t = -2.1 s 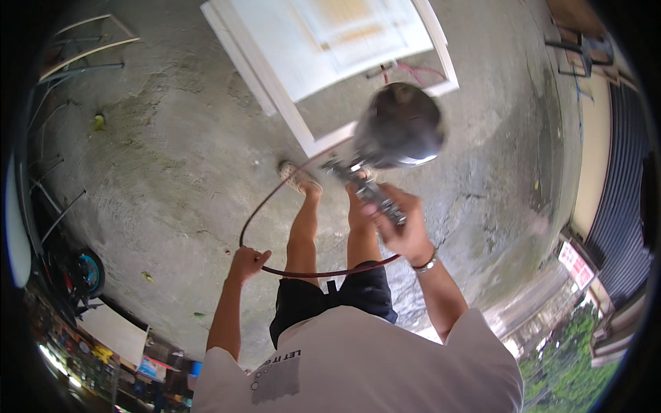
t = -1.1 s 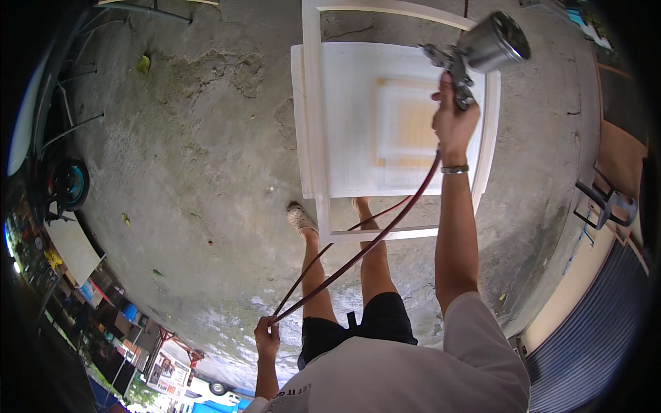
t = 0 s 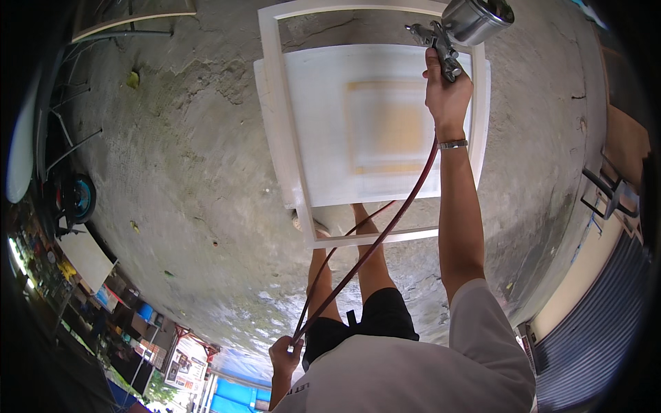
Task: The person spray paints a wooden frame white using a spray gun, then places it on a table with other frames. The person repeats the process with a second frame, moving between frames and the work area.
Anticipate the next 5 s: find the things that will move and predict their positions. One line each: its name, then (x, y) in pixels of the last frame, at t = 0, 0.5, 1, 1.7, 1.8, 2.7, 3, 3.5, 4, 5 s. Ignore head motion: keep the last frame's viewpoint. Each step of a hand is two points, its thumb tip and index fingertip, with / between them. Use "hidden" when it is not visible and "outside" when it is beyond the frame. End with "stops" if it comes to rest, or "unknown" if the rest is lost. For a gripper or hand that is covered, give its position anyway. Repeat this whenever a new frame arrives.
metal spray gun with paint cup: (456, 33) (518, 58) (517, 62) (284, 19) (299, 15) (525, 42) (567, 55) (487, 3) outside hidden
red air hose: (349, 277) (370, 273) (367, 276) (342, 266) (348, 267) (388, 275) (408, 278) (403, 281) (391, 274) (439, 298)
left hand: (301, 340)/(294, 346) (319, 343)/(310, 343) (308, 344)/(302, 342) (295, 347)/(294, 348) (297, 347)/(295, 349) (321, 349)/(316, 344) (344, 354)/(341, 344) (335, 356)/(334, 346) (340, 356)/(338, 348) (369, 312)/(364, 309)
right hand: (427, 52)/(431, 64) (490, 65)/(487, 82) (486, 72)/(479, 92) (275, 48)/(290, 55) (285, 39)/(305, 44) (502, 53)/(498, 69) (539, 54)/(535, 70) (470, 18)/(471, 35) outside/(359, 13) (603, 361)/(598, 346)

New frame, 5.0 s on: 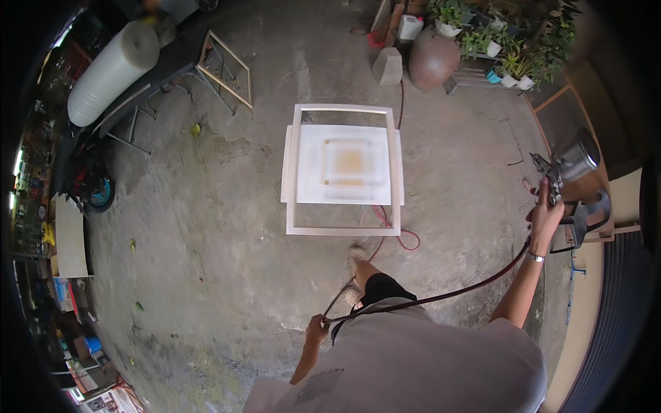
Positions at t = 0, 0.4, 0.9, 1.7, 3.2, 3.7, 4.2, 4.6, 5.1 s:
metal spray gun with paint cup: (563, 168) (613, 226) (632, 196) (545, 1) outside outside outside outside outside
red air hose: (398, 307) (426, 296) (474, 248) (470, 143) (344, 56) (313, 31) (336, 27) outside outside
left hand: (329, 320)/(325, 319) (375, 301)/(372, 296) (452, 243)/(441, 242) (456, 161)/(450, 167) (379, 60)/(381, 67) (340, 24)/(341, 29) outside/(325, 1) outside outside
right hand: (541, 176)/(535, 188) (599, 232)/(593, 234) (623, 200)/(617, 201) (542, 8)/(537, 8) outside outside outside outside outside

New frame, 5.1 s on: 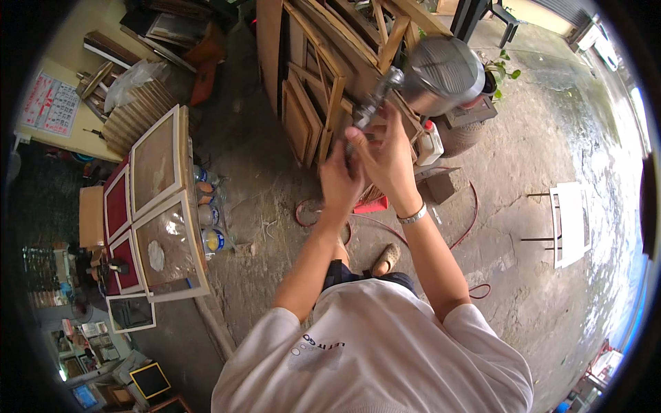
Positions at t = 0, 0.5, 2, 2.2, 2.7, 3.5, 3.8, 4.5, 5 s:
metal spray gun with paint cup: (411, 91) (348, 34) (348, 36) (365, 40) hidden hidden hidden hidden hidden
red air hose: (454, 243) (390, 209) (438, 251) (463, 253) stops
left hand: (362, 149)/(351, 140) (320, 68)/(314, 75) (324, 71)/(317, 64) (362, 103)/(360, 93) (480, 301)/(480, 298) (484, 317)/(479, 310) (529, 322)/(524, 319) (507, 285)/(501, 287) (536, 241)/(529, 243)
right hand: (354, 131)/(379, 111) (400, 253)/(407, 254) (381, 277)/(384, 279) (425, 283)/(429, 278) (486, 406)/(496, 397) (495, 408)/(492, 404) (549, 377)/(546, 374) (592, 293)/(588, 294) (603, 251)/(599, 253)

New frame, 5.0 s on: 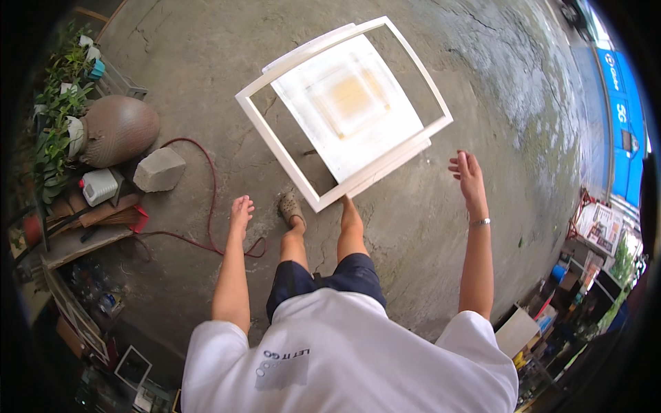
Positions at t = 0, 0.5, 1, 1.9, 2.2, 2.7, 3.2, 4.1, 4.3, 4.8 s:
white painted wooden frame: (346, 108) (346, 108) (346, 105) (220, 142) (143, 221) (118, 305) (107, 315) (118, 346) (131, 368) outside
left hand: (247, 195)/(249, 196) (250, 163)/(261, 162) (250, 158)/(262, 157) (106, 279)/(124, 239) (85, 363)/(88, 312) outside/(98, 371) unknown
right hand: (461, 151)/(455, 152) (439, 64)/(439, 73) (429, 56)/(425, 68) (402, 59)/(382, 75) (355, 73)/(332, 94) (290, 86)/(272, 113) (235, 87)/(225, 116) (142, 154)/(154, 172) (134, 203)/(145, 218) (144, 309)/(153, 317)

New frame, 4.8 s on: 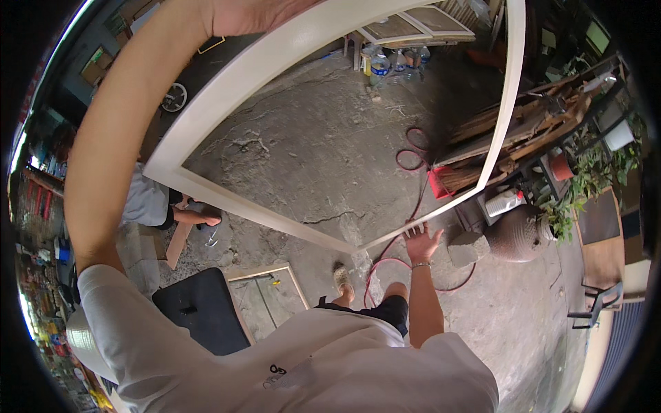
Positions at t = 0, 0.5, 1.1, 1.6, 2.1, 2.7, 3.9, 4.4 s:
white painted wooden frame: (346, 124) (308, 88) (305, 45) (275, 53) (248, 43) (219, 35) (182, 39) (169, 47)
left hand: outside/(383, 5) outside/(311, 3) outside/(297, 28) (267, 27)/(269, 46) (239, 25)/(241, 39) (213, 21)/(214, 33) (178, 30)/(180, 37) (167, 39)/(168, 45)
right hand: (438, 226)/(417, 217) (403, 179)/(384, 176) (377, 148)/(373, 158) (385, 134)/(386, 141) (349, 102)/(351, 106) (292, 39)/(293, 42) (229, 26)/(231, 27) (212, 44)/(213, 44)

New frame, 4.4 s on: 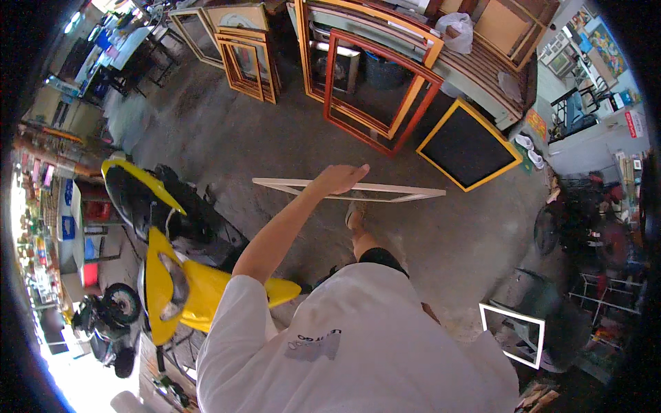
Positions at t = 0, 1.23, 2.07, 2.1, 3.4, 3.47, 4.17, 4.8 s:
white painted wooden frame: (349, 191) (312, 120) (318, 128) (320, 127) (343, 93) (348, 96) (348, 96) hidden
left hand: (367, 169)/(353, 182) (318, 84)/(308, 91) (327, 91)/(323, 101) (328, 90)/(324, 100) (332, 80)/(336, 77) (320, 91)/(322, 91) (374, 135)/(362, 131) (428, 245)/(426, 243)
right hand: (413, 304)/(413, 307) (321, 238)/(316, 243) (272, 209)/(271, 213) (270, 210)/(269, 214) (273, 198)/(267, 203) (274, 196)/(267, 200) (314, 245)/(308, 243) (319, 291)/(313, 287)

